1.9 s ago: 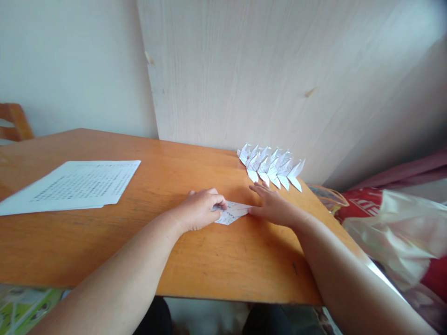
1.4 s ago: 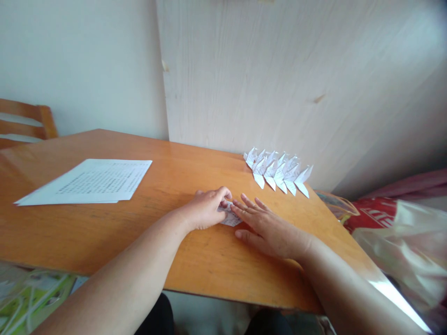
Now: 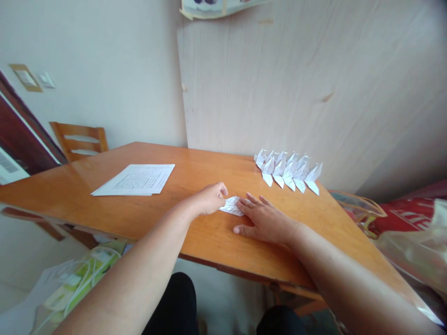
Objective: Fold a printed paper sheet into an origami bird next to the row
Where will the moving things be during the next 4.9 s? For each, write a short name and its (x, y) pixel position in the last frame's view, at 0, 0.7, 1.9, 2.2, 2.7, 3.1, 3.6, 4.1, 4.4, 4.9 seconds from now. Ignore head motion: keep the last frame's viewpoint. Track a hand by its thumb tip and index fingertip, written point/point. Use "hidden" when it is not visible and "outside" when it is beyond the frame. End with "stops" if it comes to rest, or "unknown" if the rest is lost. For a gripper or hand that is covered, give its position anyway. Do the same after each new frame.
left hand: (224, 204)/(226, 197) (242, 204)/(226, 202) (228, 210)/(224, 200) (226, 209)/(224, 201) (223, 210)/(223, 200) (222, 210)/(222, 200) (225, 200)/(227, 197) (235, 206)/(237, 204) stops
right hand: (235, 233)/(236, 203) (236, 233)/(234, 203) (236, 233)/(236, 203) (236, 234)/(236, 203) (236, 234)/(236, 203) (236, 234)/(236, 204) (236, 234)/(235, 204) (239, 225)/(233, 201) (245, 206)/(237, 202) (239, 207)/(232, 200)

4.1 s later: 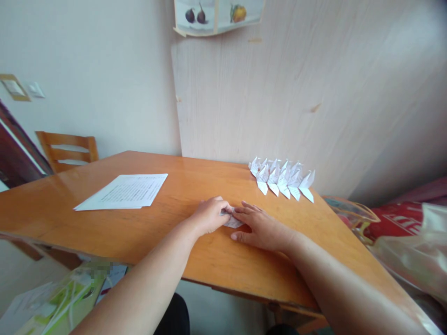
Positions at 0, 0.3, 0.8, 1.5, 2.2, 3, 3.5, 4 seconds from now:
left hand: (230, 217)/(232, 215) (231, 217)/(232, 215) (230, 217)/(229, 216) (227, 216)/(228, 215) (225, 208)/(221, 211) (230, 208)/(227, 207) (226, 211)/(229, 212) (227, 222)/(230, 220)
right hand: (234, 239)/(227, 213) (240, 218)/(231, 213) (233, 218)/(227, 211) (236, 218)/(230, 213) (242, 222)/(237, 212) (245, 211)/(241, 208) (249, 214)/(244, 213) (243, 226)/(243, 221)

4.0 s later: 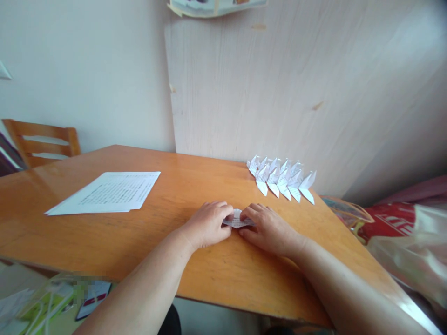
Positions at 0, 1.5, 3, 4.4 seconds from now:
right hand: (245, 230)/(244, 225) (243, 229)/(241, 227) (243, 221)/(245, 222) (246, 222)/(244, 221)

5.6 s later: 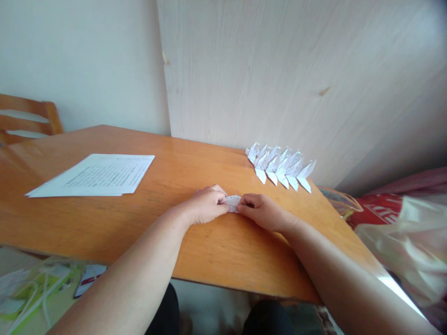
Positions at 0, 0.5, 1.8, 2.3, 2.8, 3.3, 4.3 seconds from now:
left hand: (230, 207)/(226, 212) (229, 204)/(224, 208) (228, 206)/(236, 207) (229, 206)/(235, 207) (228, 206)/(235, 207) (231, 205)/(235, 208) (221, 198)/(224, 200)
right hand: (239, 208)/(242, 214) (241, 208)/(243, 210) (244, 206)/(244, 205) (244, 210)/(251, 207) (260, 215)/(264, 211) (242, 221)/(238, 221) (234, 221)/(233, 218)

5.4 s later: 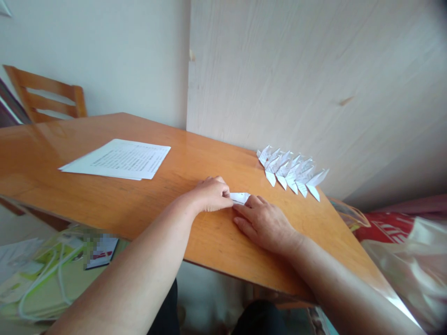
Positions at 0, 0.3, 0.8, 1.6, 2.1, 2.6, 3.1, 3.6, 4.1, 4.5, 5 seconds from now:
right hand: (238, 219)/(236, 214) (238, 219)/(235, 212) (236, 220)/(235, 213) (241, 217)/(232, 211) (244, 205)/(244, 207) (242, 210)/(245, 207) (252, 213)/(254, 211) (258, 214)/(258, 212) (262, 215)/(258, 211) (265, 216)/(259, 210) (267, 216)/(261, 209)

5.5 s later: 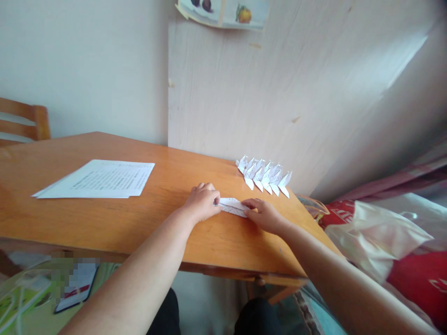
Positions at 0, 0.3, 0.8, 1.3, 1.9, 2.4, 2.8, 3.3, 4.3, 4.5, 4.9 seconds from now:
folded printed paper: (233, 207) (235, 214) (236, 217) (234, 218) stops
left hand: (220, 208)/(217, 205) (226, 206)/(223, 211) (229, 214)/(234, 213) (226, 211)/(233, 217) (231, 215)/(231, 218) (230, 221)/(230, 220) (230, 222)/(227, 220) (227, 218)/(228, 220) (231, 214)/(225, 219) stops
right hand: (247, 213)/(240, 208) (244, 223)/(239, 214) (253, 216)/(244, 212) (246, 223)/(236, 218) (242, 223)/(237, 224) (242, 223)/(238, 225) (242, 225)/(237, 224) (240, 218)/(238, 222) (240, 218)/(243, 221) stops

